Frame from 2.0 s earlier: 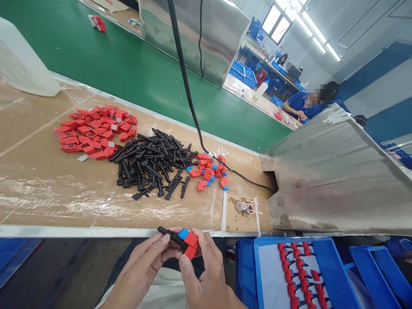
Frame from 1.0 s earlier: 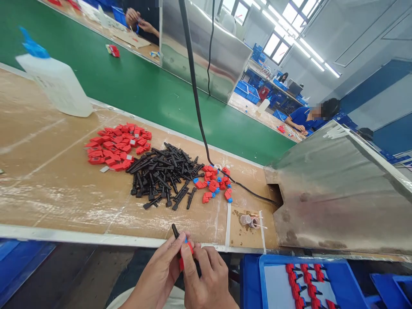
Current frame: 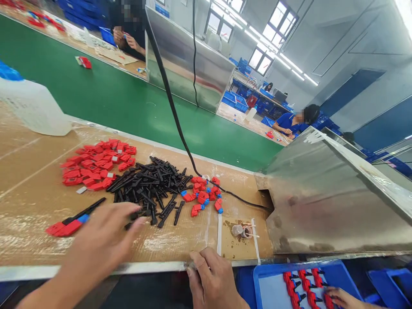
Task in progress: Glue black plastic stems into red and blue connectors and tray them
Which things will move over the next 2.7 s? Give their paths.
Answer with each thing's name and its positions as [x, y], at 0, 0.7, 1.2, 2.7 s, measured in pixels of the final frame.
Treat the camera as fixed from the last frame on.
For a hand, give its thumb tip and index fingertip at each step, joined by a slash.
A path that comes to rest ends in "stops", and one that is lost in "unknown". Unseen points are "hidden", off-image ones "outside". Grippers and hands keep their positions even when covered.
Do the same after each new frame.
red and blue connector: [197, 209] [199, 208] [204, 273] [216, 218]
left hand: [141, 216]/[141, 209] [199, 216]/[202, 210] [211, 262]/[209, 269] [183, 207]/[182, 208]
right hand: [193, 269]/[186, 258] [209, 268]/[202, 267] [219, 263]/[199, 253] [256, 250]/[251, 248]

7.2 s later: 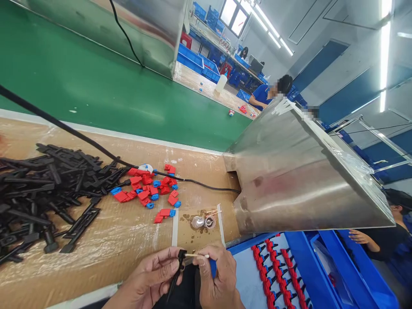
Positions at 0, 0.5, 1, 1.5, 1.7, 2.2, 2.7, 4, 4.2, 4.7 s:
black plastic stem: [176, 273] [172, 277] [169, 280] [166, 287] [164, 288] [165, 283] [151, 299] [157, 285] [156, 281] [145, 296]
thin glue swab: [196, 256] [190, 263] [190, 264] [184, 270] [183, 270] [175, 280] hidden [176, 268] [178, 268] [184, 268]
left hand: [185, 261]/[186, 257] [180, 268]/[182, 265] [175, 275]/[178, 271] [172, 281]/[176, 276] [169, 285]/[173, 279] [169, 278]/[173, 272] [160, 286]/[166, 272] [160, 280]/[166, 279] [162, 275]/[166, 272] [153, 281]/[160, 274]
right hand: [203, 260]/[196, 260] [196, 267]/[187, 269] [200, 266]/[193, 271] [191, 271]/[183, 278] [196, 268]/[188, 276] [183, 291]/[165, 299] unknown

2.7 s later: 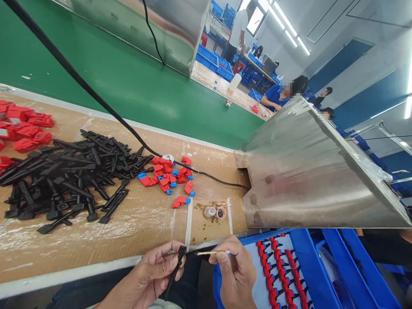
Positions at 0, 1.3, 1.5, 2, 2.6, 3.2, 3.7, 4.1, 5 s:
black plastic stem: [175, 270] [179, 260] [178, 257] [170, 267] [170, 270] [180, 258] [196, 253] [197, 251] [196, 254]
thin glue swab: hidden [195, 248] [196, 249] [202, 249] [234, 238] [228, 216] [232, 213] [231, 225] [212, 240]
left hand: [184, 260]/[186, 251] [183, 255]/[185, 257] [185, 251]/[185, 252] [178, 255]/[180, 252] [176, 260]/[179, 252] [186, 253]/[185, 245] [204, 244]/[200, 238] [205, 243]/[201, 237] [205, 247]/[203, 241]

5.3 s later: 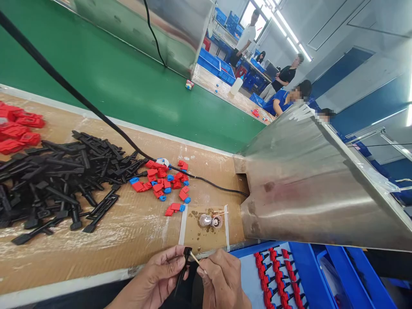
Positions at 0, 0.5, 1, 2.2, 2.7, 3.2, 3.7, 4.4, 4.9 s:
red and blue connector: [174, 209] [174, 209] [174, 209] [174, 209] [174, 209] [174, 215] [158, 241] [164, 246] [159, 226]
black plastic stem: [182, 269] [181, 272] [179, 272] hidden hidden [85, 267] [103, 274] [99, 280] [93, 273]
thin glue swab: [196, 259] [197, 262] [186, 267] [220, 224] hidden hidden hidden hidden hidden
left hand: [190, 262]/[192, 251] [186, 266]/[188, 260] [185, 269]/[185, 263] unknown
right hand: [208, 269]/[198, 270] [205, 265]/[198, 270] [193, 276]/[184, 287] [226, 230]/[221, 222] [190, 223]/[175, 210] [172, 224]/[169, 213] [158, 236]/[148, 240] [160, 265]/[156, 255] [149, 233]/[153, 223]

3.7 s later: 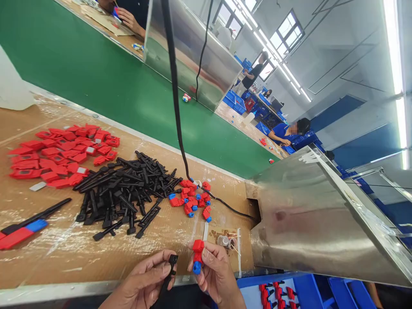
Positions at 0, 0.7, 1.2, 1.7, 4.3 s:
red and blue connector: [198, 256] [199, 262] [186, 243] [186, 241] [184, 263]
black plastic stem: [167, 276] [161, 282] [151, 276] [151, 274] [158, 276]
left hand: [175, 265]/[176, 260] [168, 271]/[169, 261] [154, 266]/[158, 253] [159, 264]/[160, 252] [165, 265]/[163, 259]
right hand: [202, 250]/[186, 254] [197, 278]/[192, 269] [180, 248]/[180, 239] [178, 249]/[179, 251] [188, 266]/[182, 254]

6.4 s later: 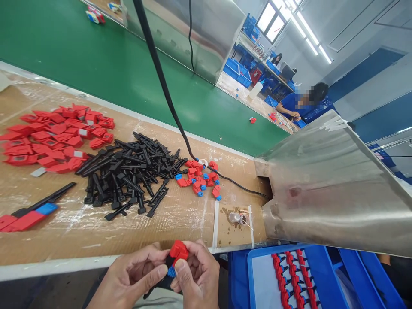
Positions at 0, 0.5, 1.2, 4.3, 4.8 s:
red and blue connector: [176, 257] [178, 272] [186, 285] [264, 269] [288, 276]
black plastic stem: [159, 278] [170, 264] [158, 277] [271, 280] [298, 274]
left hand: [173, 268]/[168, 280] [173, 266]/[174, 270] [164, 274]/[181, 258] unknown
right hand: [176, 261]/[170, 250] [163, 302]/[176, 250] outside/[190, 258] [267, 264]/[265, 267] [221, 291]/[216, 294]

